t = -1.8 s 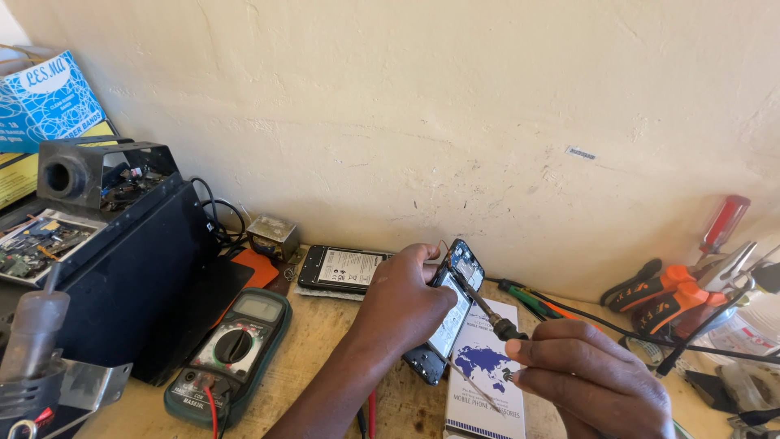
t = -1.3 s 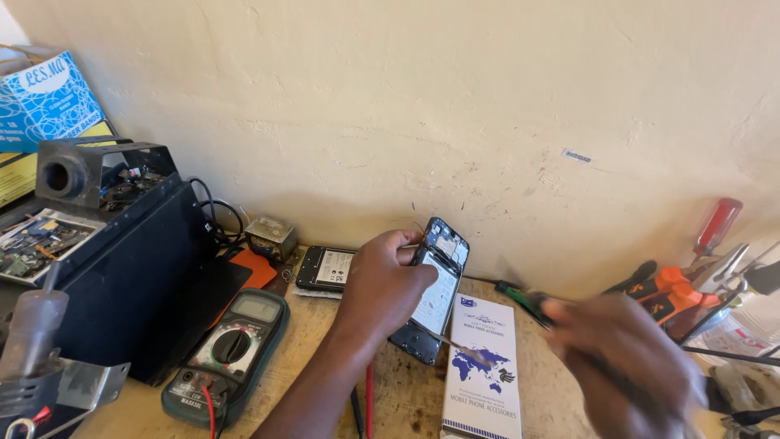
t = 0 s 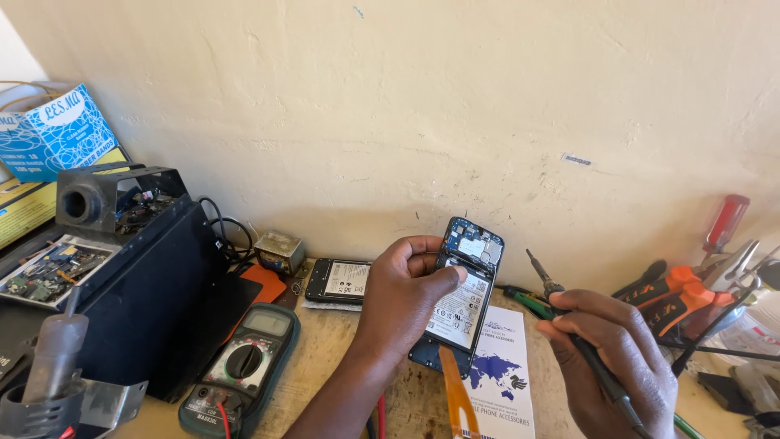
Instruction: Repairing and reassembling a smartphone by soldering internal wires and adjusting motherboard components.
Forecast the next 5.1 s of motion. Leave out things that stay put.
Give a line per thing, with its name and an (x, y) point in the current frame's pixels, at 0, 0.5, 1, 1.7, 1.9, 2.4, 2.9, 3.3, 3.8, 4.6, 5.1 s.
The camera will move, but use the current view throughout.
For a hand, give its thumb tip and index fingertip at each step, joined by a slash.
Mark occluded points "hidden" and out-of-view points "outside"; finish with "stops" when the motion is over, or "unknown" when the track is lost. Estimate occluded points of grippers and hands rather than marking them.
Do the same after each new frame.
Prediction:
opened smartphone with exposed battery and dangling orange flex cable: (459, 300) (469, 302) (528, 326) (525, 322) (526, 327) (522, 328) (528, 313) (483, 314) (463, 306) stops
black-handled soldering iron: (580, 338) (582, 333) (613, 344) (605, 339) (601, 340) (600, 333) (609, 332) (603, 334) (593, 342) (551, 351) (549, 354)
left hand: (461, 272)/(451, 247) (469, 276)/(458, 253) (513, 293)/(479, 249) (506, 278)/(503, 272) (503, 275)/(498, 271) (441, 247)/(438, 246) (509, 287)/(508, 327) (496, 284)/(497, 290) (470, 275)/(466, 287) (471, 293)/(468, 300) (471, 294)/(470, 299)
right hand: (545, 322)/(556, 323) (558, 331)/(537, 321) (569, 323)/(573, 298) (558, 326)/(554, 320) (556, 328)/(554, 324) (557, 325)/(555, 320) (559, 317)/(556, 311) (571, 321)/(564, 282) (563, 332)/(593, 332) (541, 353)/(540, 368) (539, 355)/(533, 370)

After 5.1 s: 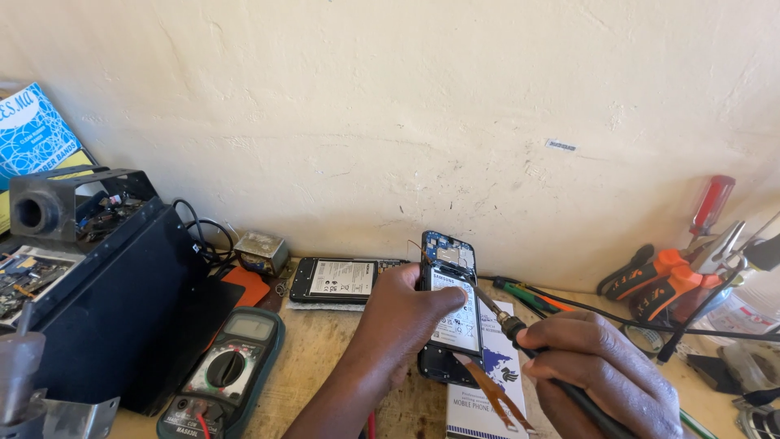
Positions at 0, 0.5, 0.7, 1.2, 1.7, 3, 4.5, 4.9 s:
black-handled soldering iron: (542, 356) (534, 356) (530, 358) (527, 361) (528, 362) (530, 366) (534, 361) (530, 369)
right hand: (532, 357)/(526, 373) (521, 378)/(522, 384) (519, 388)/(527, 387) (514, 392)/(523, 392) (511, 390)/(519, 387) (516, 404)/(533, 407) (518, 384)/(529, 390) (509, 396)/(525, 399)

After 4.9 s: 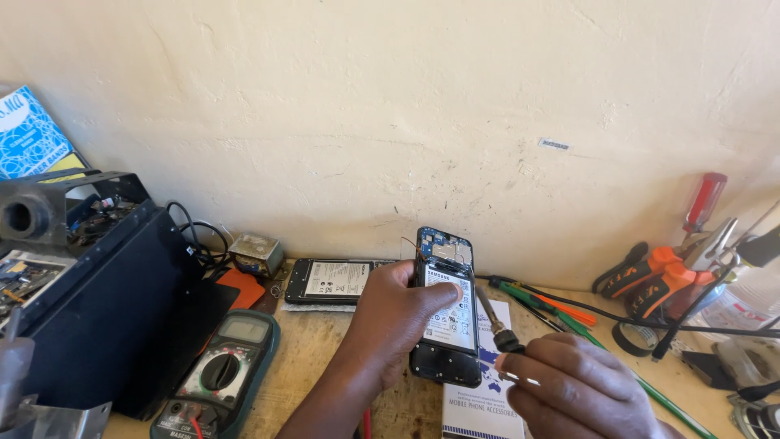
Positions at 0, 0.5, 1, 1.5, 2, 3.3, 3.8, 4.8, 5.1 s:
black-handled soldering iron: (523, 363) (522, 363) (521, 363) (523, 364) (542, 355) (521, 364) (531, 354) (592, 307) (588, 317)
left hand: (456, 290)/(457, 290) (456, 291)/(461, 292) (458, 290)/(461, 291) (460, 288)/(464, 287) (456, 289)/(458, 286) (451, 296)/(440, 303) (449, 295)/(436, 301) (452, 285)/(437, 283) (449, 284)/(434, 284)
right hand: (503, 391)/(518, 394) (503, 396)/(521, 399) (503, 397)/(521, 399) (509, 392)/(524, 398) (533, 386)/(526, 383) (508, 401)/(521, 402) (527, 388)/(521, 386) (568, 300)/(566, 295) (558, 312)/(558, 308)

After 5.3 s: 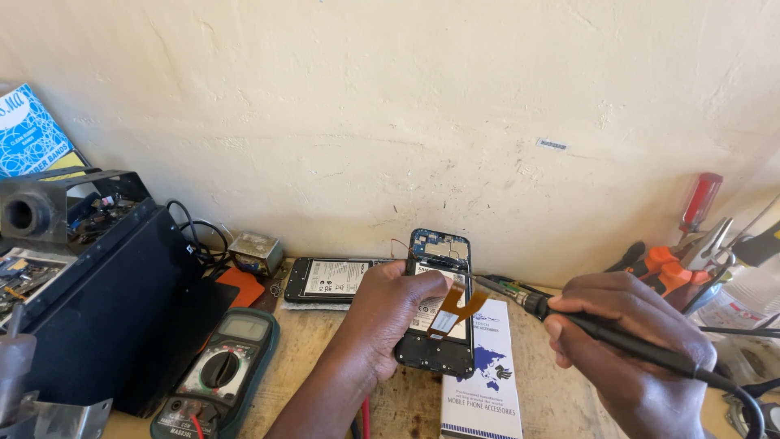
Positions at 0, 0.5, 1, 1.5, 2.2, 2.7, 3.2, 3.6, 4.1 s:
black-handled soldering iron: (581, 322) (578, 336) (577, 337) (568, 345) (565, 346) (559, 350) (564, 345) (557, 354) (552, 353)
right hand: (551, 316)/(553, 311) (541, 321)/(563, 345) (540, 320)/(565, 345) (530, 332)/(549, 352) (529, 337)/(545, 353) (524, 343)/(539, 353) (539, 347)/(543, 346) (525, 344)/(539, 356) (520, 352)/(534, 353)

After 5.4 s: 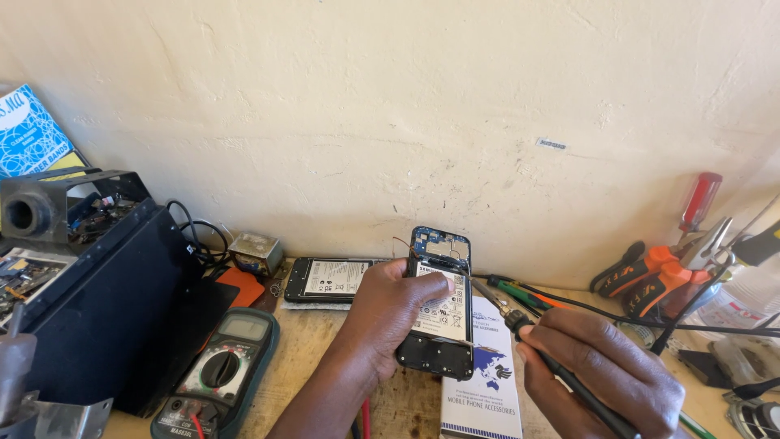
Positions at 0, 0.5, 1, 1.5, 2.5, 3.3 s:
opened smartphone with exposed battery and dangling orange flex cable: (439, 302) (440, 302) (442, 306) (436, 303) (451, 313) (447, 314)
black-handled soldering iron: (546, 355) (544, 355) (553, 350) (572, 341) (582, 332) (557, 347)
left hand: (451, 285)/(449, 286) (451, 284)/(451, 285) (451, 288)/(448, 288) (445, 283)/(442, 285) (463, 299)/(456, 303) (454, 305)/(445, 312)
right hand: (514, 355)/(531, 356) (513, 356)/(525, 356) (526, 358)/(533, 351) (543, 320)/(547, 316) (556, 311)/(558, 316) (521, 334)/(545, 349)

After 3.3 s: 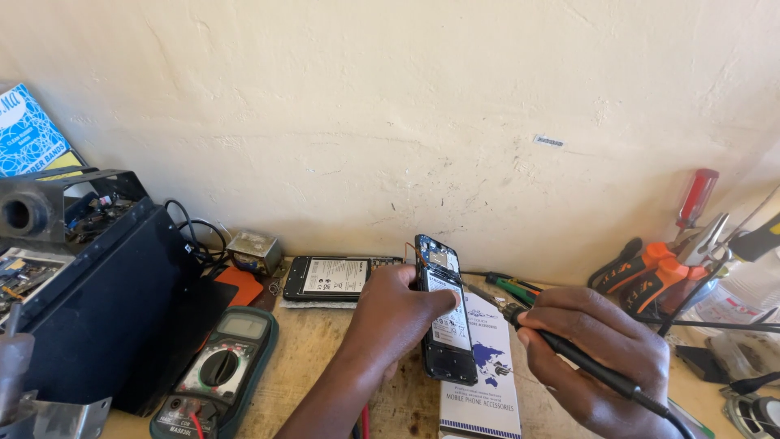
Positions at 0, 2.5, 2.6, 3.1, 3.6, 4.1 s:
opened smartphone with exposed battery and dangling orange flex cable: (445, 310) hidden (477, 335) (459, 305) (469, 301) (468, 305)
black-handled soldering iron: (555, 341) outside outside outside outside hidden
right hand: (519, 328)/(542, 342) (69, 175)/(27, 175) (170, 156)/(147, 151) (501, 232)/(493, 229) (493, 270)/(479, 259) (490, 269)/(469, 257)

